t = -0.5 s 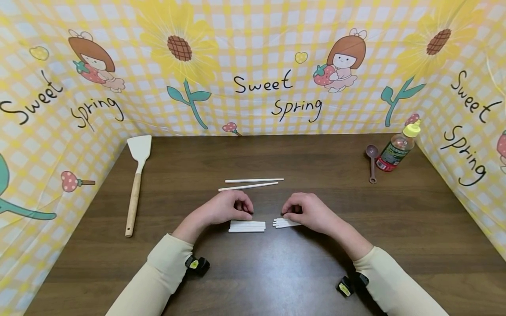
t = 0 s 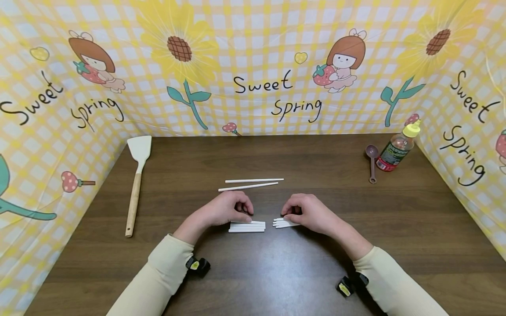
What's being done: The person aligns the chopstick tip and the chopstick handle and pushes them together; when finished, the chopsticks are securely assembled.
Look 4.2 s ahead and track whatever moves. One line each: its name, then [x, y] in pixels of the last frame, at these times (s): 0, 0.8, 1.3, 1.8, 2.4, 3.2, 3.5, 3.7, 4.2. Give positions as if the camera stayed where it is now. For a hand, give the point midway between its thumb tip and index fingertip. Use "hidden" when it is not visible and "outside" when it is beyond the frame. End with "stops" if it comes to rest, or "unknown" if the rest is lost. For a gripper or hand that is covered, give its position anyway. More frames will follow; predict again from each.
white chopstick handle: [248, 222] [251, 215] [253, 215] [255, 207] [254, 200] [257, 202] [260, 204] stops
white chopstick tip: [281, 219] [283, 215] [282, 214] [283, 205] [282, 203] [279, 204] stops
left hand: [243, 217] [242, 215] [242, 214] [245, 207] [247, 201] [251, 204] stops
right hand: [275, 216] [277, 214] [276, 212] [277, 205] [275, 203] [272, 205] stops

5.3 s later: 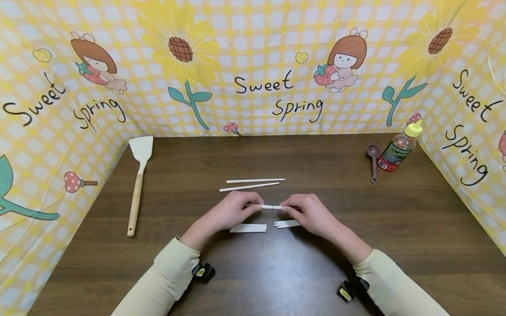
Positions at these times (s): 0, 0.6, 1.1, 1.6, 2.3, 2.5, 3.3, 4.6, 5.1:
white chopstick handle: [263, 206] [264, 206] [264, 206] [264, 207] [266, 207] [267, 208] [261, 205] [246, 194] [240, 190]
white chopstick tip: [279, 207] [279, 207] [279, 207] [279, 208] [279, 207] [279, 208] [280, 204] [268, 191] [261, 184]
left hand: [254, 207] [254, 207] [254, 207] [254, 207] [255, 208] [255, 208] [252, 204] [232, 194] [228, 192]
right hand: [272, 208] [272, 208] [272, 209] [272, 209] [272, 209] [272, 208] [273, 205] [278, 196] [277, 197]

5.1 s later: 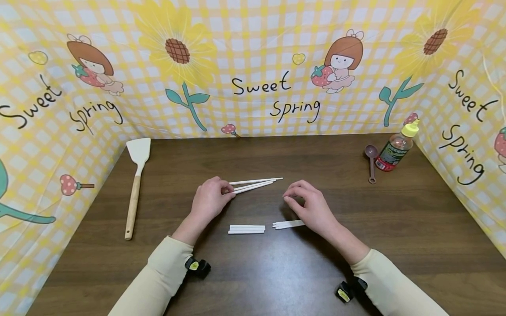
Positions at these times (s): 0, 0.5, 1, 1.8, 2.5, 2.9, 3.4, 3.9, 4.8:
white chopstick handle: [247, 226] [247, 226] [247, 226] [248, 227] [252, 220] [252, 217] [253, 217] [255, 207] [255, 202]
white chopstick tip: [288, 222] [288, 222] [288, 222] [282, 223] [280, 221] [280, 219] [281, 217] [282, 206] [280, 205]
left hand: [226, 193] [231, 195] [244, 219] [243, 220] [243, 217] [242, 217] [241, 216] [245, 208] [247, 202]
right hand: [275, 198] [273, 204] [273, 215] [273, 217] [273, 216] [274, 216] [276, 215] [275, 206] [272, 206]

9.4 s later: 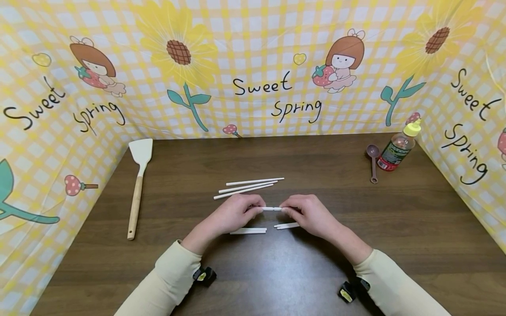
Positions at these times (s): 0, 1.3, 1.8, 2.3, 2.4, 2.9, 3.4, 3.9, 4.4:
white chopstick handle: [264, 209] [265, 209] [264, 210] [265, 209] [265, 209] [265, 209] [259, 207] [259, 205] [253, 200]
white chopstick tip: [279, 209] [279, 210] [279, 210] [279, 210] [279, 210] [278, 209] [279, 207] [280, 206] [278, 198]
left hand: [255, 210] [256, 210] [256, 210] [256, 210] [256, 210] [256, 209] [255, 208] [252, 206] [243, 201]
right hand: [272, 210] [272, 211] [272, 210] [272, 211] [271, 210] [271, 209] [271, 208] [273, 204] [276, 199]

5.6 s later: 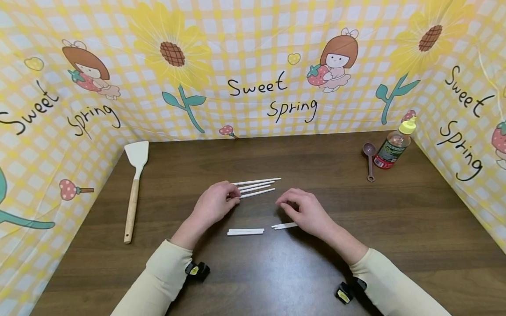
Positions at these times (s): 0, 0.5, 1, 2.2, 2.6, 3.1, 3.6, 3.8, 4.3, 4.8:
white chopstick handle: [246, 230] [246, 230] [246, 230] [254, 221] [252, 222] [254, 211] [253, 202] [254, 202] [256, 204] [258, 207]
white chopstick tip: [286, 225] [286, 225] [286, 225] [278, 219] [280, 219] [279, 209] stops
left hand: [232, 199] [244, 214] [245, 222] [243, 222] [241, 221] [244, 211] [245, 202] [247, 202] [248, 205] [251, 208]
right hand: [270, 204] [270, 212] [269, 217] [272, 216] [274, 217] [272, 209] [270, 206] stops

